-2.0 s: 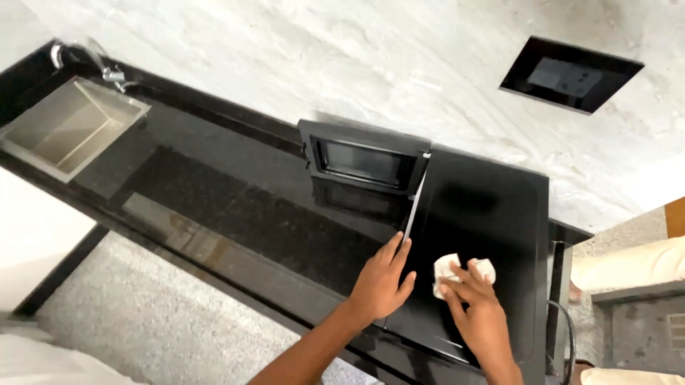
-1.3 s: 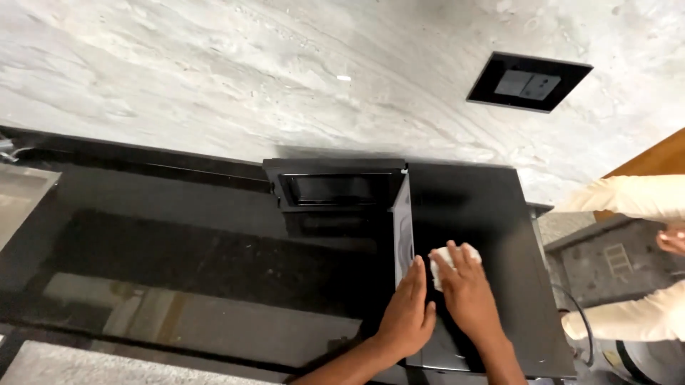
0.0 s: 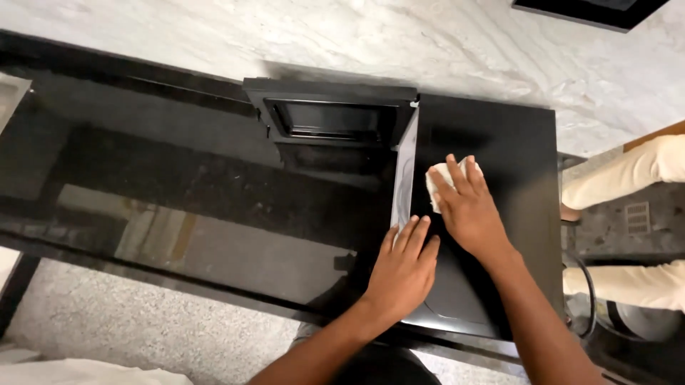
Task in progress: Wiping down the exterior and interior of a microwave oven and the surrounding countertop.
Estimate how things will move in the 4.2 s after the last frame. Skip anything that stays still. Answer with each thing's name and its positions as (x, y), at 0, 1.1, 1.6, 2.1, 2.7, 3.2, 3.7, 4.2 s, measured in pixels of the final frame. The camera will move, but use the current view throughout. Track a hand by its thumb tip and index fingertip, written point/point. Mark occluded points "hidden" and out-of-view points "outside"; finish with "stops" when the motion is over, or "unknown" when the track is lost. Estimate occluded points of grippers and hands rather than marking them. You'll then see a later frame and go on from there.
crumpled white cloth: (451, 182) (456, 199) (459, 216) (453, 235) (445, 241) (445, 241) (448, 248) (444, 225)
left hand: (431, 262)/(435, 238) (451, 252)/(439, 224) (451, 258)/(441, 232) (446, 264)/(443, 231) (435, 272)/(431, 235) (430, 281)/(426, 254) (421, 271)/(435, 237) (426, 277)/(432, 228)
right hand: (439, 197)/(435, 171) (445, 214)/(442, 189) (453, 233)/(443, 204) (449, 248)/(459, 214) (629, 317)/outside (441, 287)/(479, 251) (444, 265)/(451, 240) (438, 250)/(440, 219)

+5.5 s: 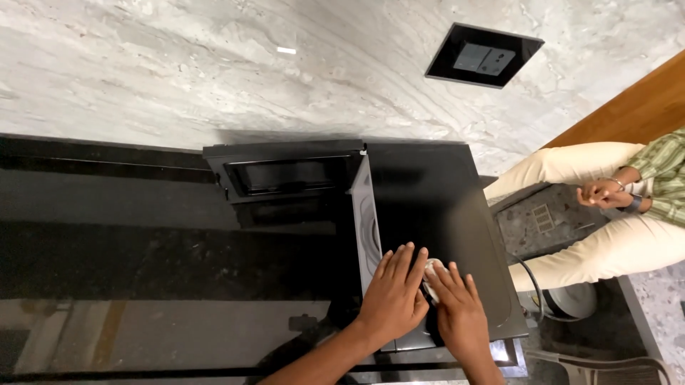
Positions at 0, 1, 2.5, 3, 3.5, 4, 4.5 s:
crumpled white cloth: (435, 277) (408, 319) (407, 311) (425, 292) (425, 292) (428, 285) (451, 264)
left hand: (417, 290)/(421, 249) (401, 341)/(382, 288) (401, 354)/(385, 294) (401, 356)/(383, 295) (403, 358)/(383, 296) (405, 356)/(386, 294) (430, 282)/(410, 224)
right hand: (444, 300)/(430, 268) (419, 340)/(403, 317) (419, 324)/(400, 308) (440, 307)/(420, 290) (439, 306)/(420, 290) (442, 306)/(421, 283) (450, 289)/(448, 254)

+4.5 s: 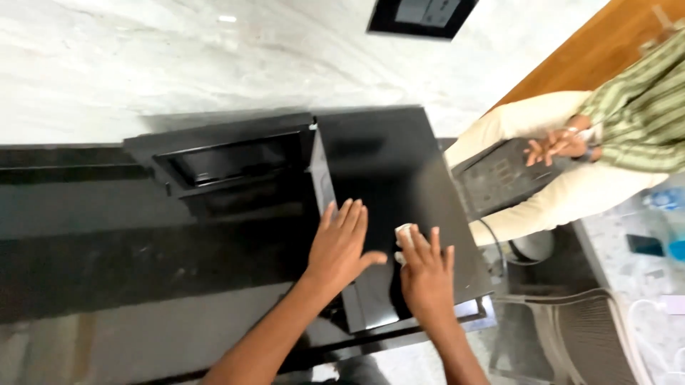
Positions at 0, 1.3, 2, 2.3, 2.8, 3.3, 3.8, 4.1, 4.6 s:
crumpled white cloth: (407, 242) (389, 191) (396, 188) (402, 194) (402, 197) (379, 170) (371, 180) (365, 171) (371, 157)
left hand: (385, 263)/(362, 207) (393, 220)/(372, 189) (251, 238)/(263, 201) (393, 190)/(376, 159) (384, 184)/(362, 149) (373, 187)/(358, 157) (364, 184)/(346, 154) (363, 185)/(348, 156) (361, 189)/(350, 157)
right hand: (407, 267)/(403, 233) (400, 211)/(385, 182) (406, 203)/(391, 180) (411, 208)/(394, 189) (411, 216)/(403, 193) (383, 187)/(376, 163) (378, 196)/(366, 170) (370, 184)/(363, 157) (376, 173)/(367, 146)

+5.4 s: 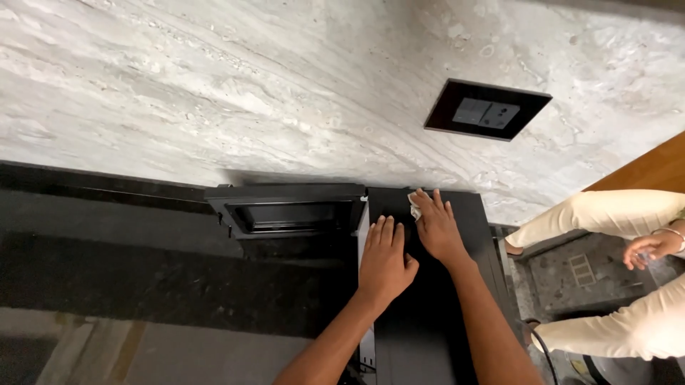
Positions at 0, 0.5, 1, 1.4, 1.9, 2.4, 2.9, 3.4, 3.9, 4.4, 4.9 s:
crumpled white cloth: (416, 205) (394, 199) (386, 196) (383, 204) (395, 246) (410, 301) (452, 329) (458, 338) (486, 355) (510, 360) (505, 346)
left hand: (406, 255)/(398, 224) (405, 253)/(393, 214) (401, 241)/(386, 205) (402, 242)/(384, 206) (411, 242)/(388, 211) (409, 246)/(397, 224) (403, 241)/(404, 227) (435, 309)/(418, 276) (436, 312)/(419, 282) (432, 310)/(414, 281) (434, 318)/(415, 287)
right hand: (421, 217)/(412, 195) (401, 210)/(396, 185) (386, 207)/(382, 185) (381, 210)/(380, 187) (379, 249)/(382, 215) (406, 319)/(401, 286) (451, 354)/(430, 328) (455, 356)/(445, 338) outside/(462, 361) outside/(508, 369) (509, 382)/(503, 355)

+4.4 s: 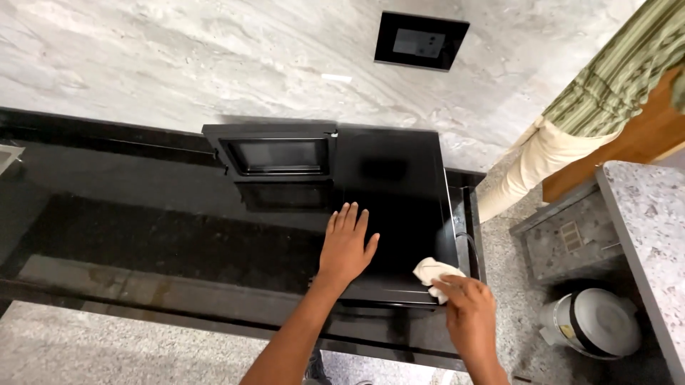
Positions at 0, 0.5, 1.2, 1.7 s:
crumpled white cloth: (439, 276) (435, 263) (415, 224) (411, 169)
right hand: (452, 302)/(434, 281) (437, 294)/(431, 269) (391, 235)/(400, 210) (400, 174)/(408, 155)

